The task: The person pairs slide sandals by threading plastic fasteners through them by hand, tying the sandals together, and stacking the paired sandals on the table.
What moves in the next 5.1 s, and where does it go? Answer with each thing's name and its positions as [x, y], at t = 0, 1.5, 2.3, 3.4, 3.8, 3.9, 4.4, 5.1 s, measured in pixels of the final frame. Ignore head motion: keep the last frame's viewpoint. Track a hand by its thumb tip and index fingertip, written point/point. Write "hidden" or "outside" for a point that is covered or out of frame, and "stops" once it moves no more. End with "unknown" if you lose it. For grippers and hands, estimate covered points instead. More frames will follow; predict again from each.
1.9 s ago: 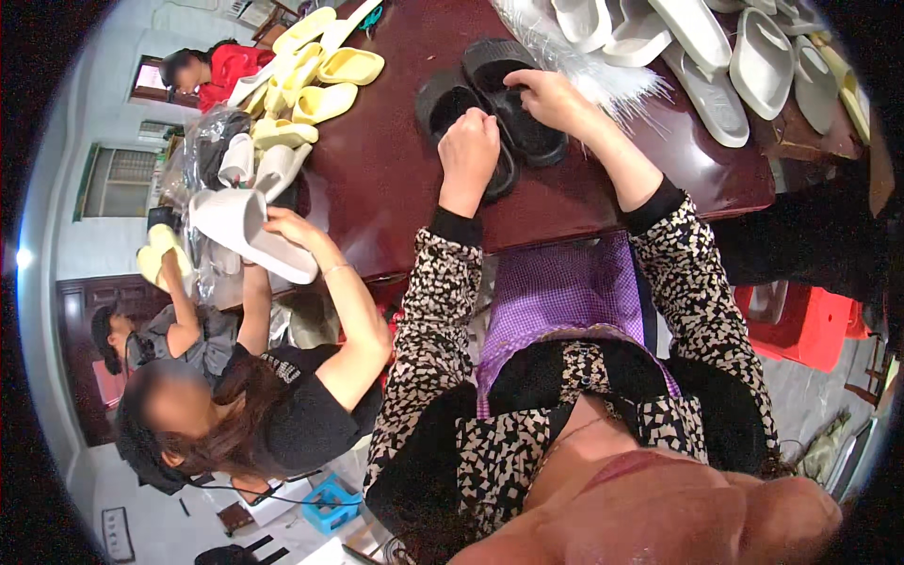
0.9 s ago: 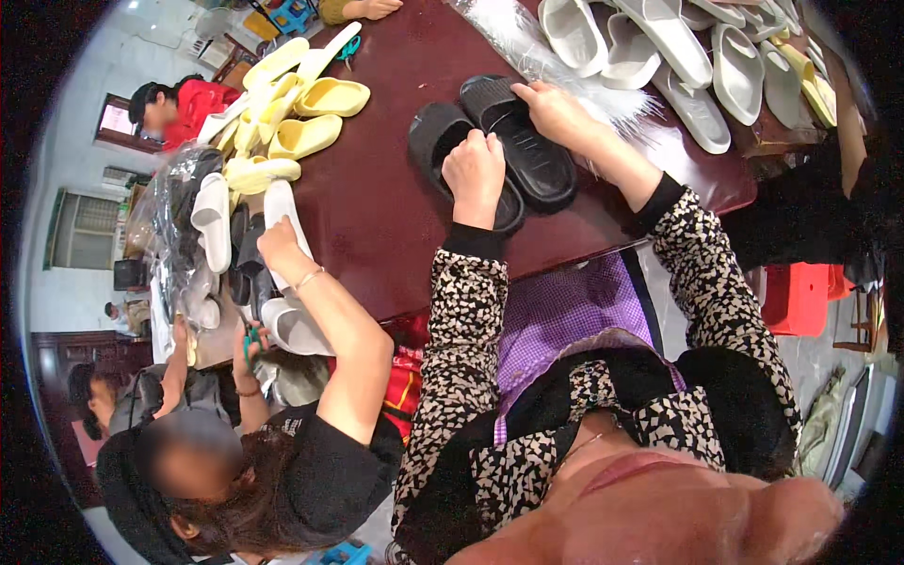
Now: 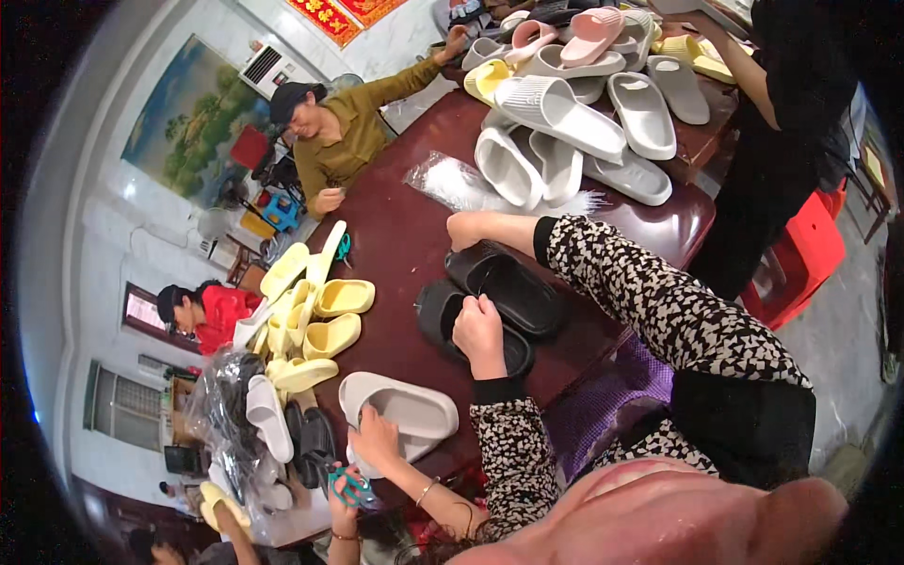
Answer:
clear plastic fastener: [455, 257] [421, 264] [458, 289] [444, 292] [448, 292] [445, 292] [446, 308] [446, 298]
left hand: [483, 297]/[479, 312] [477, 292]/[472, 292] [467, 293]/[469, 285] [440, 293]/[439, 294] [445, 294]/[443, 296] [443, 295]/[441, 297] [444, 308]/[445, 308] [443, 303]/[443, 302]
right hand: [457, 250]/[462, 242] [422, 257]/[420, 257] [464, 286]/[461, 286] [455, 291]/[452, 291] [458, 292]/[455, 290] [455, 292]/[453, 290] [454, 306]/[454, 302] [453, 296]/[452, 293]

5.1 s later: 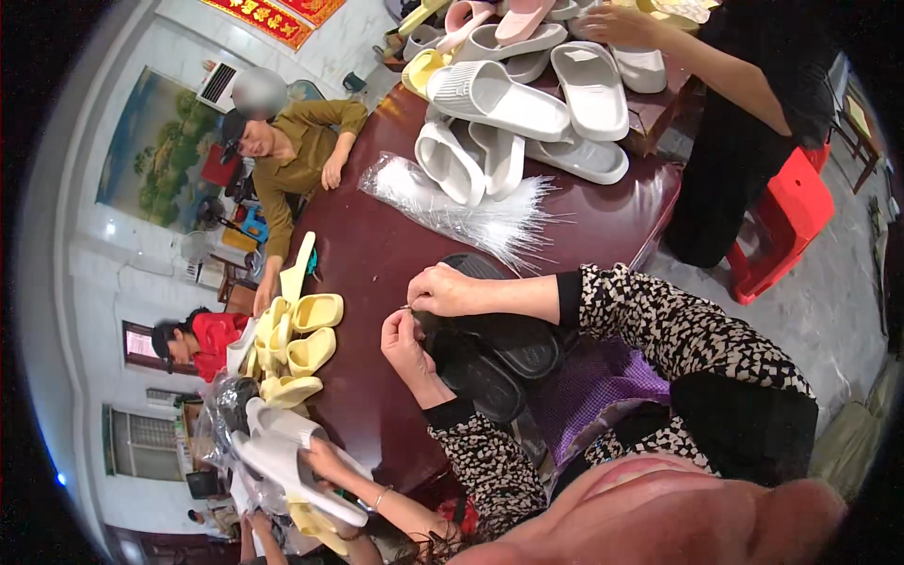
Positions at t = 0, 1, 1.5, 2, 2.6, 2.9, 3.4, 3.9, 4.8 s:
black slide sandal: [473, 367] [473, 367] [473, 367] [473, 367] [473, 367] [473, 367] [473, 367] [483, 348] [503, 62]
black slide sandal: [508, 328] [508, 328] [508, 328] [508, 328] [508, 328] [508, 328] [508, 328] [532, 290] outside
left hand: [405, 313]/[405, 312] [302, 297]/[304, 255] [575, 354]/[389, 42] [627, 487]/[447, 267] [483, 560]/[392, 455] outside [446, 529]/[379, 488] [461, 470]/[436, 457] [493, 383]/[485, 378]
right hand: [414, 305]/[413, 302] [533, 280]/[525, 279] [537, 290]/[528, 289] [539, 285]/[532, 285] [541, 287]/[533, 287] [543, 285]/[534, 286] [502, 309]/[484, 299] [486, 321]/[495, 307] [510, 39]/[490, 30]

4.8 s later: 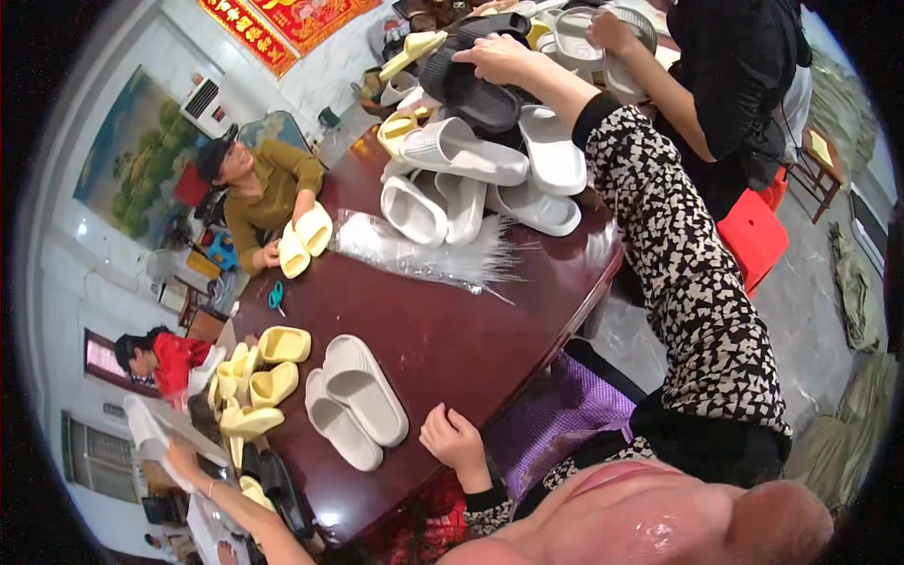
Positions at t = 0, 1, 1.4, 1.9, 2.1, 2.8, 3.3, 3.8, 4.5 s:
black slide sandal: [494, 34] hidden hidden hidden hidden hidden [532, 42] [532, 42] hidden
clear plastic fastener: hidden hidden hidden hidden [510, 261] [544, 282] [490, 275] [486, 261] [515, 269]
left hand: [449, 410]/[441, 404] [454, 402]/[446, 396] [453, 398]/[444, 392] [453, 396]/[446, 390] [450, 381]/[441, 376] [501, 285]/[498, 279] [485, 283]/[484, 277] [476, 276]/[471, 260] [466, 277]/[458, 260]
right hand: [478, 74]/[461, 66] [510, 262]/[503, 250] [519, 258]/[513, 249] [525, 254]/[516, 246] [529, 262]/[517, 252] [577, 284]/[568, 277] [505, 275]/[498, 267] [501, 262]/[497, 264] [534, 273]/[533, 277]

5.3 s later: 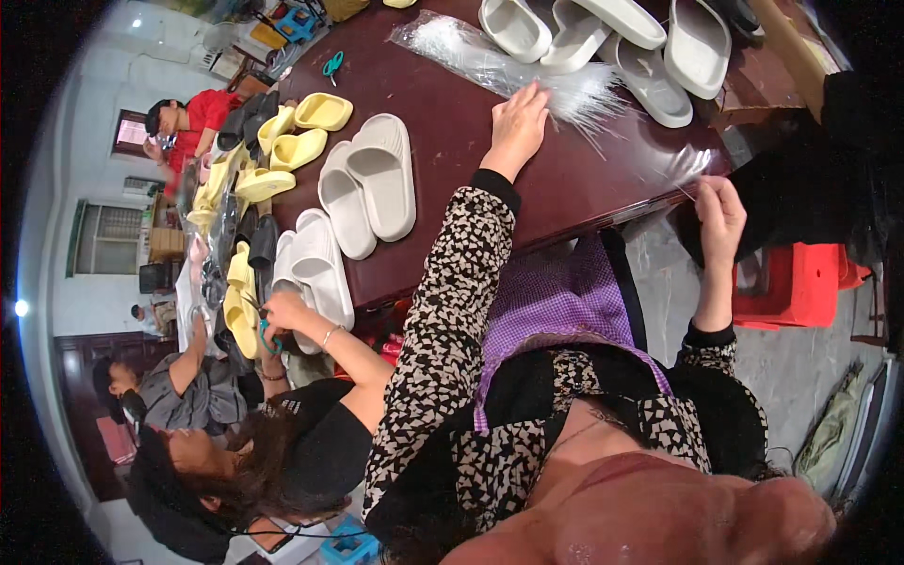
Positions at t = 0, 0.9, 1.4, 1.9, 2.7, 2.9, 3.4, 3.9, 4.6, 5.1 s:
light gray slide sandal: [345, 202] [362, 188] [386, 173] [458, 143] stops
light gray slide sandal: [383, 177] [412, 162] [441, 158] [511, 143] stops
clear plastic fastener: [675, 184] [773, 147] [778, 190] [616, 124] [583, 136] [576, 136] [536, 135] [516, 134] [510, 130] [510, 123]
left hand: [547, 112]/[547, 94] [398, 149]/[389, 143] [426, 149]/[414, 145] [501, 151]/[489, 131] [549, 165]/[544, 156] [545, 176]/[539, 174] [524, 174]/[517, 180] [517, 175]/[509, 184] [501, 160]/[496, 170] [494, 145]/[489, 153]
right hand: [704, 185]/[698, 181] [807, 197]/[804, 207] [783, 189]/[780, 196] [707, 123]/[694, 118] [632, 102]/[616, 104] [617, 84]/[603, 87] [550, 106]/[535, 101] [537, 120]/[531, 113] stops

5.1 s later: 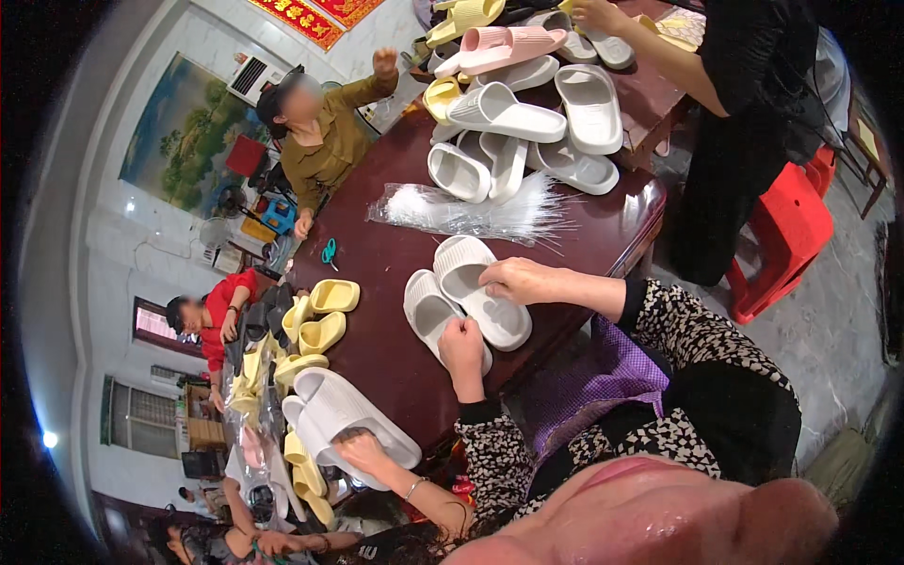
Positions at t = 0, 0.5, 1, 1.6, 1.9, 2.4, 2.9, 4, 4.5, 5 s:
clear plastic fastener: [472, 297] [473, 294] [454, 267] [442, 256] [423, 248] [415, 271] [412, 279] [408, 274] [415, 263] [423, 247]
left hand: [467, 320]/[466, 326] [461, 310]/[459, 319] [461, 304]/[459, 316] [464, 302]/[463, 308] [453, 303]/[452, 304] [458, 299]/[457, 301] [453, 302]/[451, 304] [452, 314]/[452, 309] [415, 287]/[413, 277] [439, 255]/[437, 250]
right hand: [491, 289]/[484, 283] [498, 285]/[490, 280] [462, 228]/[458, 224] [441, 247]/[446, 245] [430, 246]/[426, 245] [437, 262]/[433, 262] [429, 274]/[428, 271] [430, 273]/[426, 273] [438, 255]/[433, 258] [442, 245]/[438, 247]

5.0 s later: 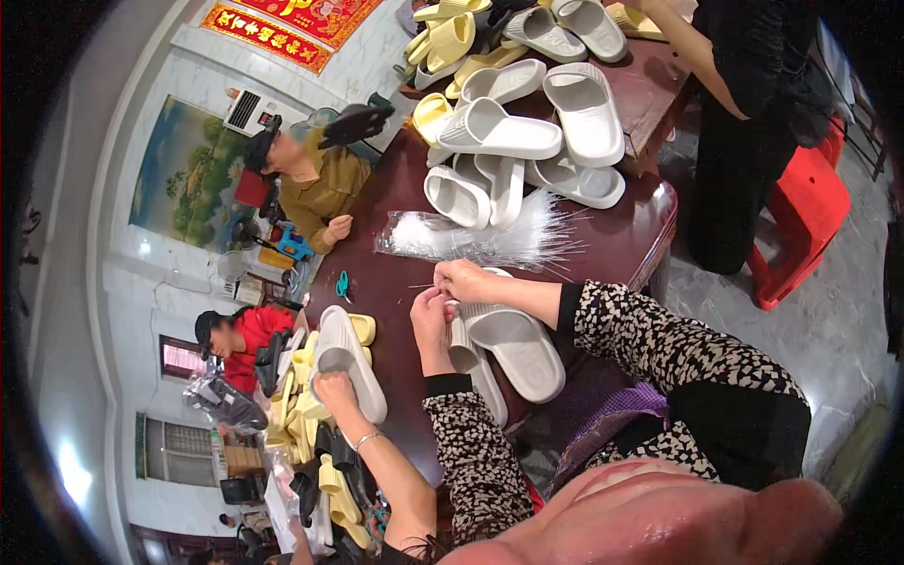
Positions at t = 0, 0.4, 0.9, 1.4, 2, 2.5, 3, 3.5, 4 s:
clear plastic fastener: [427, 287] [423, 288] [435, 282] [434, 283] [434, 283] [442, 281] [447, 285] [436, 292] [435, 295]
left hand: [443, 292]/[442, 287] [423, 291]/[422, 288] outside outside outside [405, 307]/[411, 304] [451, 292]/[451, 289] [431, 295]/[432, 295] [427, 298]/[426, 297]

